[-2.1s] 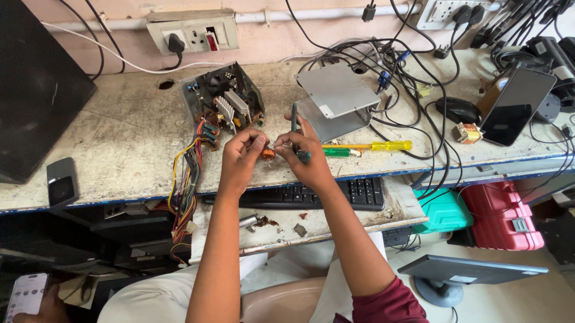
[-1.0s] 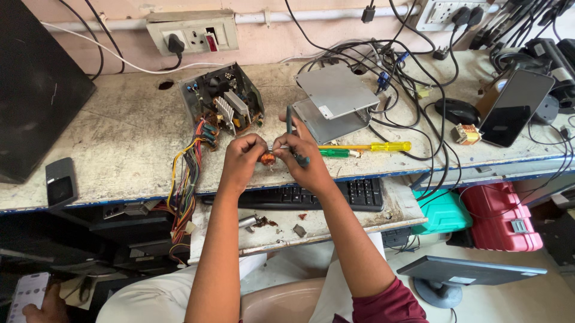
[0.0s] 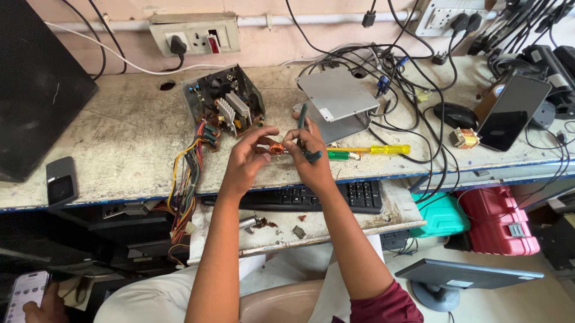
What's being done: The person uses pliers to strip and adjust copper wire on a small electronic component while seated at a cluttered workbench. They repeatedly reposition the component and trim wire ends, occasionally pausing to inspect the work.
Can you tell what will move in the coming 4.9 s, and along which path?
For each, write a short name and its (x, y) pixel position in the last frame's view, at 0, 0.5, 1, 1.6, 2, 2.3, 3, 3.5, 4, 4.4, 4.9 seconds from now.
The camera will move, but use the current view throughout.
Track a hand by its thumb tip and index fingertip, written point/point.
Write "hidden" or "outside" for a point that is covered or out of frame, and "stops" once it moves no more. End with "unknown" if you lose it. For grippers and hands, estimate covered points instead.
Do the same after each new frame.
small copper wire toroid coil: (277, 149) (278, 146) (274, 150) (264, 143) (275, 137) (281, 135) (279, 140) (275, 144) (277, 143) (280, 140) (297, 131)
left hand: (270, 156)/(277, 130) (285, 157)/(279, 137) (270, 141)/(275, 146) (261, 133)/(261, 134) (272, 143)/(271, 143) (273, 146)/(274, 141) (280, 149)/(271, 141) (269, 148)/(271, 136) (269, 151)/(273, 136) (272, 148)/(273, 132) (273, 153)/(263, 138)
right hand: (285, 143)/(286, 140) (287, 142)/(290, 139) (283, 141)/(286, 141) (278, 147)/(284, 143) (279, 146)/(283, 137) (285, 141)/(289, 133) (285, 147)/(286, 138) (274, 153)/(283, 141) (279, 150)/(283, 138) (282, 145)/(286, 136) (296, 136)/(299, 132)

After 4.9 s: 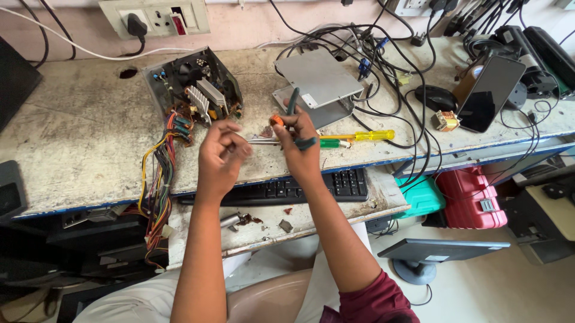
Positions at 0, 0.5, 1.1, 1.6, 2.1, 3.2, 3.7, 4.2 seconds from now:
small copper wire toroid coil: (277, 121) (270, 133) (252, 136) (259, 138) (261, 139) (250, 136) (254, 136) (248, 133)
pliers with dark teal handles: (295, 126) (288, 128) (277, 132) (279, 132) (282, 130) (278, 132) stops
left hand: (252, 146)/(240, 130) (252, 136)/(248, 124) (245, 135)/(242, 134) (254, 140)/(255, 128) (263, 153)/(260, 125) (256, 147)/(251, 124) (257, 145)/(251, 127) (252, 140)/(244, 126)
right hand: (276, 127)/(279, 122) (275, 130)/(266, 126) (254, 144)/(254, 129) (265, 136)/(259, 130) (267, 134)/(258, 129) (260, 142)/(257, 123) (263, 136)/(259, 129) (259, 144)/(259, 140)

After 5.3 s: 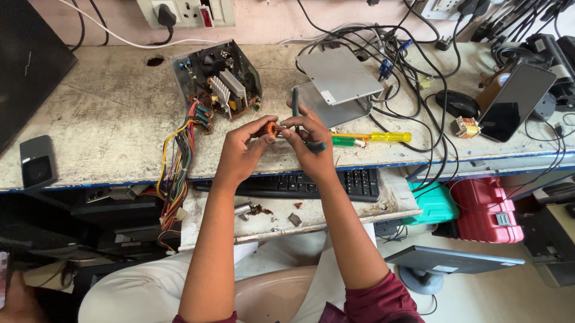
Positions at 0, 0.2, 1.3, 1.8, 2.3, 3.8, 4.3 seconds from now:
right hand: (283, 133)/(283, 124) (282, 132)/(284, 122) (273, 140)/(276, 121) (282, 132)/(280, 117) (282, 134)/(279, 118) (282, 133)/(280, 130) (280, 138)/(279, 132)

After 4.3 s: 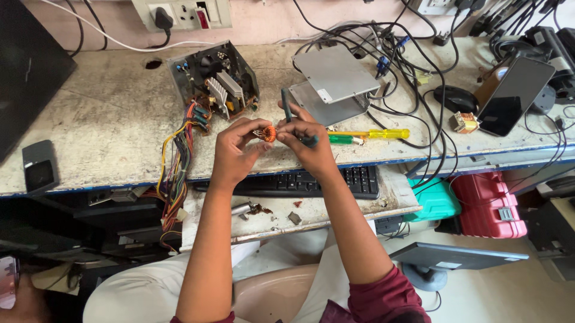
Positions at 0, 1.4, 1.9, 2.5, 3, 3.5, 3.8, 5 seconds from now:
left hand: (274, 145)/(270, 123) (273, 141)/(267, 121) (271, 141)/(269, 124) (278, 145)/(275, 124) (272, 139)/(270, 119) (274, 136)/(267, 116) (278, 135)/(272, 114) (264, 128)/(265, 116)
right hand: (278, 138)/(277, 132) (278, 132)/(275, 126) (277, 133)/(280, 134) (282, 126)/(284, 133) (276, 131)/(278, 129) (276, 132)/(277, 130) (279, 131)/(276, 131) (280, 127)/(277, 120)

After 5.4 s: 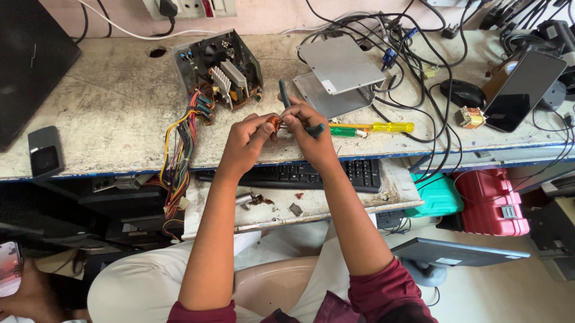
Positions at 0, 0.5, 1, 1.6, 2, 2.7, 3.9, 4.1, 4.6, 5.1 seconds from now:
left hand: (273, 124)/(279, 117) (271, 119)/(273, 108) (273, 122)/(271, 108) (283, 132)/(275, 109) (282, 130)/(276, 109) (279, 136)/(276, 113) (271, 125)/(272, 111) (269, 126)/(270, 110) (278, 133)/(273, 116) (275, 137)/(274, 124)
right hand: (286, 117)/(284, 118) (281, 120)/(278, 109) (274, 128)/(282, 123) (290, 114)/(286, 108) (285, 118)/(283, 117) (277, 117)/(274, 118) (282, 123)/(280, 119) (280, 126)/(280, 118) stops

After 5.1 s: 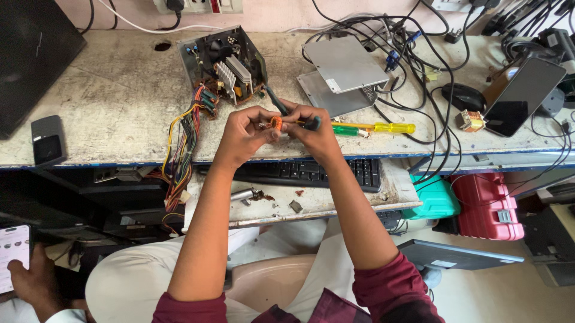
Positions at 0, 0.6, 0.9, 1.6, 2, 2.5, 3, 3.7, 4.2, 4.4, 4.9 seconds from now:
small copper wire toroid coil: (277, 124) (274, 117) (280, 120) (277, 118) (276, 115) (274, 113) (279, 119) (271, 115) (275, 122) (269, 123) (256, 118)
left hand: (279, 133)/(278, 121) (283, 121)/(272, 113) (283, 128)/(279, 104) (279, 125)/(277, 106) (273, 120)/(273, 104) (268, 118)/(270, 108) (269, 124)/(276, 113) (261, 117)/(261, 111) (268, 118)/(267, 112) (265, 112)/(264, 113) (244, 104)/(247, 111)
right hand: (280, 124)/(282, 123) (281, 120)/(274, 117) (288, 113)/(282, 119) (284, 113)/(277, 119) (280, 125)/(278, 109) (281, 111)/(277, 110) (288, 109)/(286, 112) (284, 111)/(283, 110) (281, 116)/(283, 115) (279, 122)/(278, 115) (279, 125)/(291, 103)

